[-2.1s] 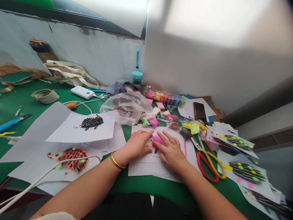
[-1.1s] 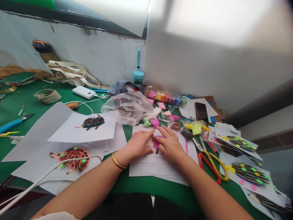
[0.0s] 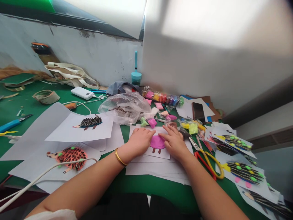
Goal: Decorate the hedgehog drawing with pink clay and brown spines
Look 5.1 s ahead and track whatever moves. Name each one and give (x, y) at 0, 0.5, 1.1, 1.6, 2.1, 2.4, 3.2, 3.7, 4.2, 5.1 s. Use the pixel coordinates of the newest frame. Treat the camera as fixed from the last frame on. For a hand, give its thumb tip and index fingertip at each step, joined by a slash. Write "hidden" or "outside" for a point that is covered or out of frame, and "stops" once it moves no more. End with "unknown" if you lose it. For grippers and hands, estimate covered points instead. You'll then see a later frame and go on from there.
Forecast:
hedgehog card with pink clay: (156, 143) (156, 144) (156, 143) (154, 143) (154, 143) (154, 142) (152, 146) (152, 147) (152, 149) (151, 150)
left hand: (151, 139)/(156, 133) (152, 139)/(156, 135) (149, 133)/(152, 130) (147, 135)/(150, 133) (148, 134)/(150, 134) (151, 133)/(152, 133) (157, 139)/(155, 140) stops
right hand: (167, 140)/(159, 135) (168, 142)/(159, 137) (171, 139)/(165, 132) (168, 139)/(166, 131) (167, 136)/(165, 138) (166, 133)/(165, 135) (160, 139)/(158, 137) (159, 139)/(161, 142) (157, 139)/(161, 145) (159, 139)/(160, 145)

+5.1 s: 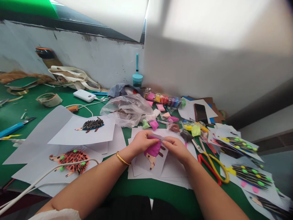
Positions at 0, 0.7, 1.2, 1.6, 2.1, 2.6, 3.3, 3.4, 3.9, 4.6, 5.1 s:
right hand: (161, 142)/(162, 148) (164, 139)/(166, 149) (166, 137)/(169, 145) (164, 140)/(167, 149) (161, 141)/(165, 150) (165, 136)/(168, 145) (160, 140)/(159, 140) (160, 141)/(160, 142) (157, 144)/(158, 146) (161, 139)/(160, 137) (160, 139)/(158, 137)

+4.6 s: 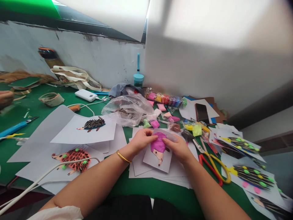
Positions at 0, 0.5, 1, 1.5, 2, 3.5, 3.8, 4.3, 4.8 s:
hedgehog card with pink clay: (158, 150) (158, 149) (156, 152) (155, 155) (156, 149) (157, 148) (159, 146) stops
left hand: (160, 136)/(156, 138) (161, 136)/(157, 137) (160, 134)/(157, 138) (161, 140)/(158, 140) (162, 138)/(161, 138) (163, 140)/(161, 141) (164, 139)/(161, 138) (164, 142)/(161, 139) (162, 139)/(160, 139)
right hand: (162, 138)/(161, 137) (161, 139)/(159, 137) (159, 141)/(160, 142) (157, 144)/(158, 146) (165, 135)/(161, 141) (160, 142)/(160, 134) (162, 140)/(159, 138) (160, 142)/(158, 138) (160, 143)/(157, 137)

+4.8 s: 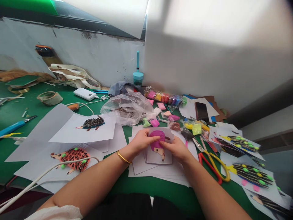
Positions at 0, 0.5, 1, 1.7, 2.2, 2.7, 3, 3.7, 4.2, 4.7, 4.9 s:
hedgehog card with pink clay: (159, 145) (159, 147) (159, 149) (161, 150) (160, 146) (161, 142) (161, 138) (161, 138) (161, 138) (159, 141) (157, 142)
right hand: (159, 142)/(157, 136) (159, 140)/(156, 138) (160, 139)/(157, 136) (162, 138)/(162, 137) (162, 138)/(160, 134) (161, 139)/(160, 142) (160, 140)/(159, 136) stops

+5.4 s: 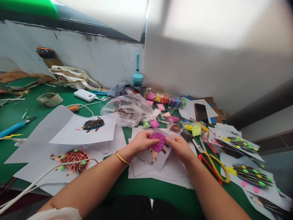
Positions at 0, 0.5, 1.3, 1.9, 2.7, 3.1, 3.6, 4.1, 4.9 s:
hedgehog card with pink clay: (156, 148) (156, 147) (154, 148) (155, 155) (154, 153) (155, 151) (155, 148) stops
left hand: (162, 141)/(161, 140) (160, 139)/(157, 140) (159, 137)/(157, 138) (161, 144)/(156, 145) (161, 149)/(156, 147) (160, 148)/(156, 147) (159, 147)/(156, 145) (159, 144)/(155, 145) (159, 142)/(155, 144)
right hand: (165, 138)/(167, 144) (166, 138)/(165, 144) (164, 141)/(165, 148) (159, 144)/(162, 148) (159, 145)/(160, 146) (162, 141)/(162, 144) (158, 146)/(158, 133) (160, 143)/(160, 135) (160, 142)/(160, 138)

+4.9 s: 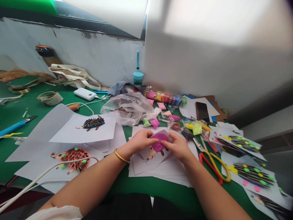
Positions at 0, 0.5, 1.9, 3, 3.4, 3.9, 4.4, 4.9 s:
left hand: (159, 141)/(155, 142) (157, 139)/(154, 141) (157, 142)/(156, 134) (155, 158)/(160, 133) (155, 158)/(158, 134) (154, 159)/(158, 134) (154, 159)/(158, 133) (152, 150)/(151, 139)
right hand: (160, 140)/(161, 137) (159, 142)/(159, 139) (163, 137)/(162, 141) (165, 146)/(158, 142) (162, 152)/(155, 150) (161, 151)/(154, 146) (159, 150)/(153, 146) (163, 145)/(156, 135)

